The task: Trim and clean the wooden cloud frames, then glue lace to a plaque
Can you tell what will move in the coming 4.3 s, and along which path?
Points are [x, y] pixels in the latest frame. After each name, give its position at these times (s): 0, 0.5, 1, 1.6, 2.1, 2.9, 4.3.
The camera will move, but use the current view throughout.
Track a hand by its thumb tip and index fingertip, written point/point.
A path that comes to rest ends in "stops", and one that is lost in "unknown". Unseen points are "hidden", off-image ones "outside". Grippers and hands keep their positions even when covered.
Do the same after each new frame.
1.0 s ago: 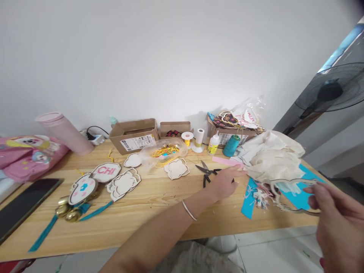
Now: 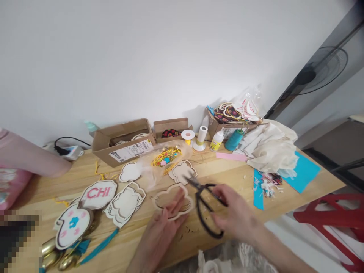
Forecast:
ornate wooden cloud frame: [172, 202] [107, 214] [102, 231] [152, 202] [165, 203] [189, 182] [176, 198]
black-handled scissors: [206, 203] [124, 230] [123, 245] [160, 227] [170, 226] [193, 200] [251, 168]
thin wooden cloud outline: [183, 171] [183, 171] [183, 171] [183, 171] [183, 171] [183, 171] [197, 165]
left hand: [166, 206]/[170, 205] [103, 216]/[108, 214] [103, 225]/[108, 224] [147, 209]/[149, 204] [158, 203]/[162, 200] [181, 188]/[185, 187] [165, 205]/[157, 192]
right hand: [210, 209]/[207, 197] [203, 209]/[200, 189] unknown

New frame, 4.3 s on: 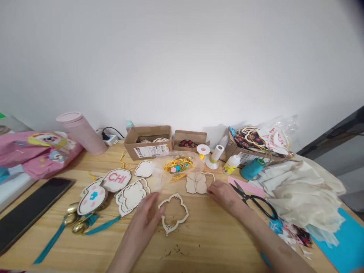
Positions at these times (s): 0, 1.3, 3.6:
solid wooden cloud plaque: [196, 184] [216, 182] [206, 215]
thin wooden cloud outline: [205, 182] [232, 188] [232, 188]
crumpled cream fabric bundle: [301, 196] [301, 196] [314, 185]
left hand: [165, 210]/[162, 194] [193, 195]/[196, 187] unknown
right hand: [210, 193]/[208, 197] [234, 182]/[228, 181] outside

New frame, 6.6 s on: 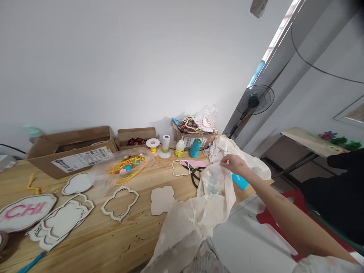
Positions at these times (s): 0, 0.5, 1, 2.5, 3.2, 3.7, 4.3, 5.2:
solid wooden cloud plaque: [163, 200] [163, 200] [163, 200] [163, 200] [163, 200] [163, 200] [168, 191] [166, 189]
sheer cream lace strip: [193, 216] [173, 242] outside [173, 223] [136, 233] [128, 239] [127, 243] [127, 243]
glue bottle with yellow label: [180, 148] [180, 148] [180, 148] [180, 148] [180, 148] [180, 148] [180, 150] [164, 191]

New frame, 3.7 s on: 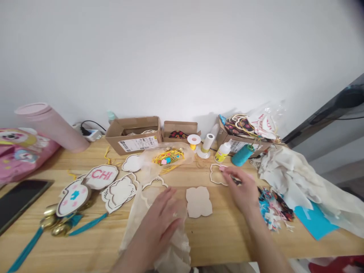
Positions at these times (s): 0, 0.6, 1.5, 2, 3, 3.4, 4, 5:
solid wooden cloud plaque: [199, 202] [202, 194] stops
glue bottle with yellow label: [224, 151] [228, 155] [204, 198] [220, 174] [224, 175] [222, 175] [220, 170] [224, 167]
left hand: [174, 219]/[181, 203] [200, 209]/[200, 185] [195, 188]/[200, 186] [197, 207]/[196, 178] [196, 208]/[192, 167] [196, 209]/[196, 170] [196, 211]/[196, 171] [198, 216]/[196, 186]
right hand: [222, 174]/[224, 165] [231, 157]/[233, 148] [208, 209]/[210, 192] [233, 169]/[223, 167] [234, 164]/[224, 165] [233, 165]/[224, 167] [223, 167]/[221, 165] [219, 165]/[220, 163]

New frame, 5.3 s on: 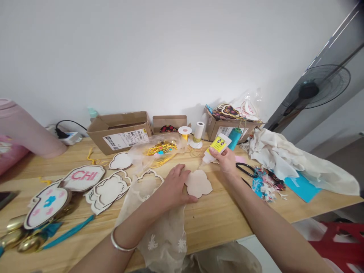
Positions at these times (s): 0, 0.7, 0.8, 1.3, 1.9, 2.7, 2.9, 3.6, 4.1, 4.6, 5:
glue bottle with yellow label: [217, 148] [217, 148] [215, 149] [214, 150] [213, 150] [204, 142] [209, 143] [207, 143] [209, 143] [206, 147] [207, 148]
left hand: [196, 199]/[191, 173] [197, 197]/[189, 171] [198, 196]/[188, 172] [197, 194]/[187, 173] [196, 195]/[188, 174] [190, 182]/[182, 164] [189, 182]/[183, 165] [190, 181]/[184, 165] [191, 188]/[185, 167] [191, 188]/[184, 168] [193, 193]/[185, 170]
right hand: [209, 147]/[213, 147] [207, 152]/[212, 148] [206, 153]/[211, 147] [205, 155]/[210, 149] [203, 155]/[210, 151] [193, 146]/[199, 141] [199, 146]/[203, 140] [199, 147]/[204, 141] [200, 150]/[204, 143] [198, 151]/[202, 146] [197, 153]/[203, 144]

